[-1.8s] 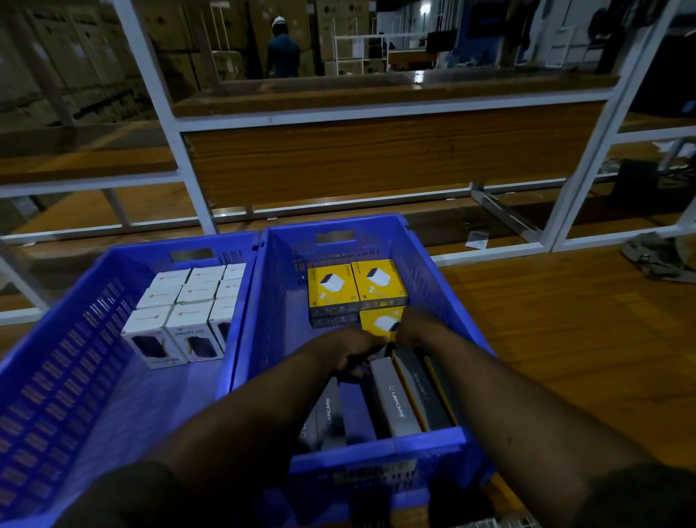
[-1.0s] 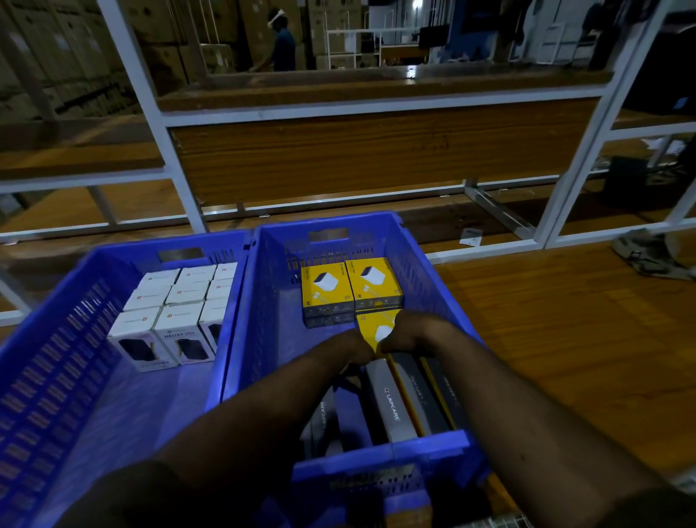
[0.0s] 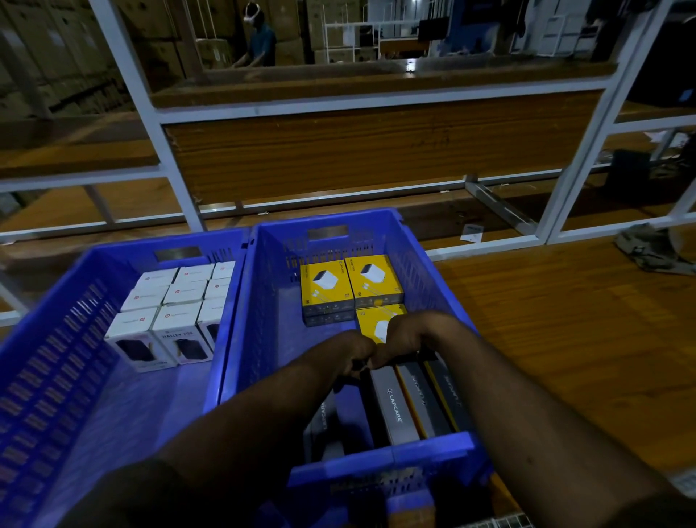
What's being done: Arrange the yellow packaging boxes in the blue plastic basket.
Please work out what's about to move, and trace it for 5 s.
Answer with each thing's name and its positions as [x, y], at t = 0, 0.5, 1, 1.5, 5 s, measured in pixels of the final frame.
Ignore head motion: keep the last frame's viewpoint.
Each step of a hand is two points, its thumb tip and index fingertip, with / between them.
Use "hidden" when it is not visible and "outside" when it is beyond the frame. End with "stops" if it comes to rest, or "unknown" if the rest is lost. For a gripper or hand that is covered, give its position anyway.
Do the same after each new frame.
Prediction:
yellow and grey charger box: [378, 324] [378, 326] [377, 322] [366, 332] [390, 361]
left hand: [368, 361]/[373, 363] [373, 358]/[371, 360] [390, 351]/[382, 358] [365, 309]/[349, 306] [347, 327]/[339, 334]
right hand: [367, 363]/[395, 356] [407, 333]/[411, 341] [401, 330]/[402, 329] [394, 326]/[403, 311] [355, 379]/[365, 365]

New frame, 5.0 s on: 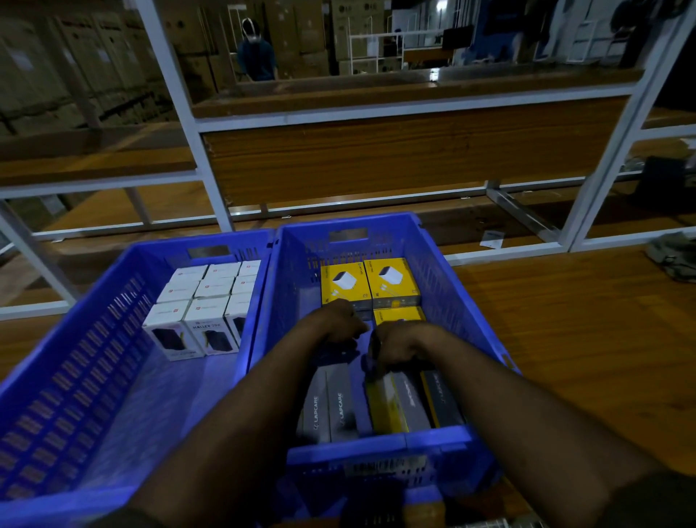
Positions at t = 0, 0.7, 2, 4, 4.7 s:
yellow and grey charger box: [396, 401] [374, 311] [354, 279] [349, 334] [351, 344]
left hand: [364, 325]/[356, 331] [373, 300]/[369, 308] [338, 296]/[335, 291] [340, 330]/[336, 334] [348, 332]/[341, 333]
right hand: [371, 374]/[381, 362] [393, 273]/[383, 279] [380, 277]/[375, 279] [369, 356]/[367, 342] [378, 365]/[379, 354]

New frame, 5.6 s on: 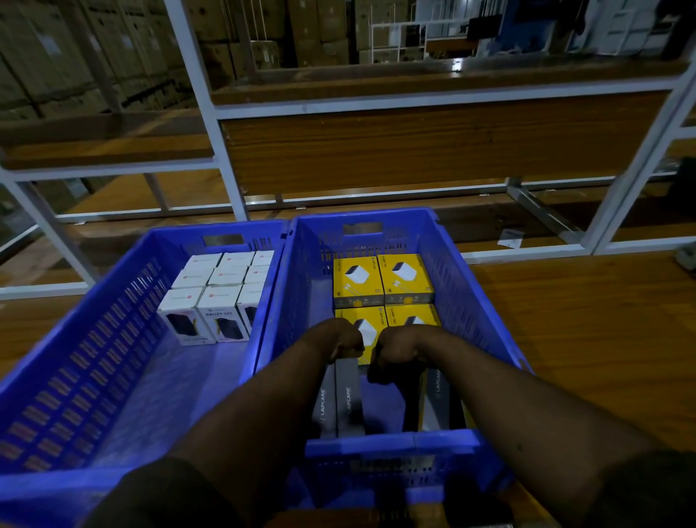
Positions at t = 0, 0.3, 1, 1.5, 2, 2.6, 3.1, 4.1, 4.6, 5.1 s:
yellow and grey charger box: [362, 333] [367, 339] [366, 357] [367, 349] stops
yellow and grey charger box: [435, 400] [436, 390] [421, 403] [396, 361] [394, 309] [393, 286] [396, 301] [399, 317] [409, 318] [416, 317]
left hand: [357, 349]/[350, 353] [357, 326]/[351, 319] [390, 319]/[372, 313] [388, 306]/[373, 317] [381, 286]/[386, 296] [362, 253]/[384, 280] [377, 281]/[378, 282] [379, 312]/[377, 316] [402, 320]/[392, 324] [410, 339]/[401, 337]
right hand: [374, 371]/[384, 366] [404, 328]/[407, 323] [386, 376]/[400, 369] [402, 313]/[399, 311] [419, 278]/[407, 273] [410, 278]/[396, 303] [410, 275]/[403, 282] [423, 323]/[421, 319] [432, 359]/[439, 354] [437, 367]/[435, 346]

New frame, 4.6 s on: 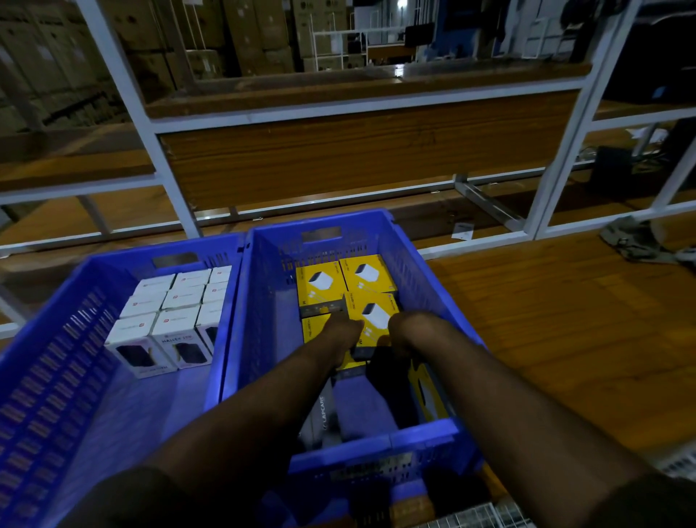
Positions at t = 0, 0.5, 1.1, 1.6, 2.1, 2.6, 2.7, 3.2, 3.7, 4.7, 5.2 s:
yellow and grey charger box: [373, 319] [379, 317] [393, 342] stops
yellow and grey charger box: [427, 392] [427, 392] [414, 383] [369, 333] [365, 310] [353, 293] [345, 291] [363, 300] [362, 299] [360, 284] [350, 282]
left hand: [369, 321]/[360, 327] [378, 339]/[370, 338] [376, 326]/[363, 320] [354, 284]/[348, 307] [349, 274]/[338, 298] [334, 278]/[343, 288] [348, 288]/[356, 299] [333, 268]/[356, 287] [351, 284]/[356, 285] [336, 256]/[331, 262] [316, 265]/[320, 274]
right hand: [401, 356]/[407, 350] [406, 362]/[403, 342] [389, 334]/[389, 319] [377, 280]/[379, 287] [378, 270]/[371, 273] [378, 254]/[364, 266] [363, 257]/[352, 268] [368, 258]/[365, 264] [379, 251]/[370, 259] [373, 270]/[371, 268] [371, 258]/[368, 258]

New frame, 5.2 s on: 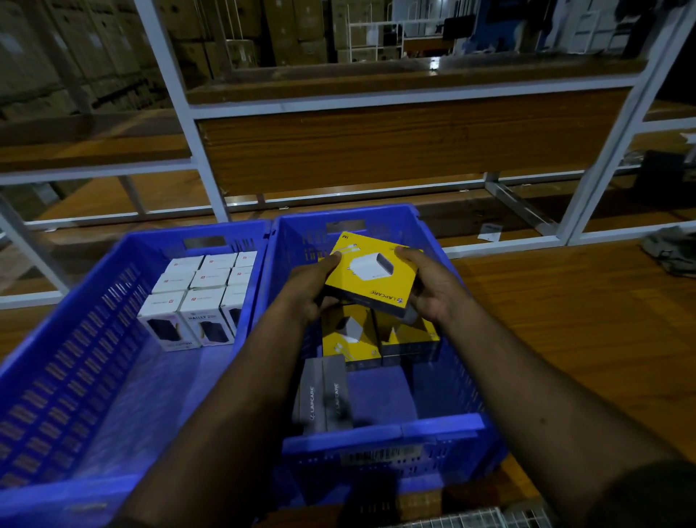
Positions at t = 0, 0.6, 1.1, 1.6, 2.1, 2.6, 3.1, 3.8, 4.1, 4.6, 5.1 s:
yellow and grey charger box: [373, 272] [374, 263] [373, 290] [345, 320] [344, 319] [341, 319] [344, 322] stops
left hand: [339, 256]/[342, 265] [363, 285]/[356, 289] [358, 281]/[347, 301] [329, 318]/[318, 309] [344, 335]/[323, 306] [339, 336]/[321, 308] [339, 342]/[323, 312] [325, 332]/[319, 320] [325, 319]/[312, 299] [326, 311]/[324, 301] [337, 313]/[332, 301]
right hand: [394, 252]/[391, 252] [394, 266]/[396, 266] [387, 271]/[379, 275] [367, 347]/[374, 306] [377, 347]/[386, 318] [379, 349]/[378, 342] [383, 351]/[381, 344] [385, 348]/[385, 341] [397, 316]/[398, 312] [327, 347]/[336, 357] [328, 375]/[333, 360]

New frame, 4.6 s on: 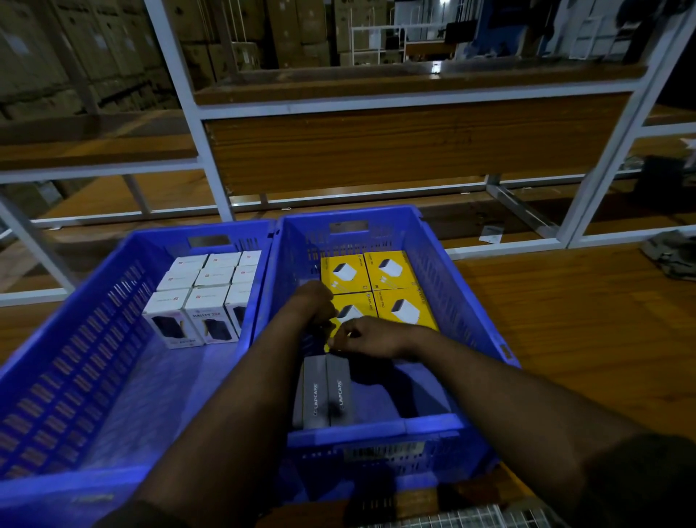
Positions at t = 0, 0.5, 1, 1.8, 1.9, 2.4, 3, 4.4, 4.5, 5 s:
yellow and grey charger box: [339, 389] [346, 389] [369, 390] [368, 312] [359, 320] [341, 281] [352, 275] [374, 271] [371, 269] [368, 276]
left hand: [329, 310]/[327, 300] [340, 312]/[335, 300] [349, 314]/[340, 301] [365, 279]/[346, 293] [367, 277]/[343, 294] [314, 257]/[316, 269] [324, 255]/[333, 265] [339, 241]/[360, 262] [342, 239]/[361, 265] [344, 250]/[348, 262]
right hand: [331, 344]/[339, 354] [331, 372]/[336, 358] [356, 345]/[352, 348] [394, 286]/[386, 281] [382, 297]/[380, 298] [393, 271]/[385, 276] [380, 262]/[374, 272] [394, 277]/[391, 254] [394, 282]/[387, 256] [400, 254]/[395, 255]

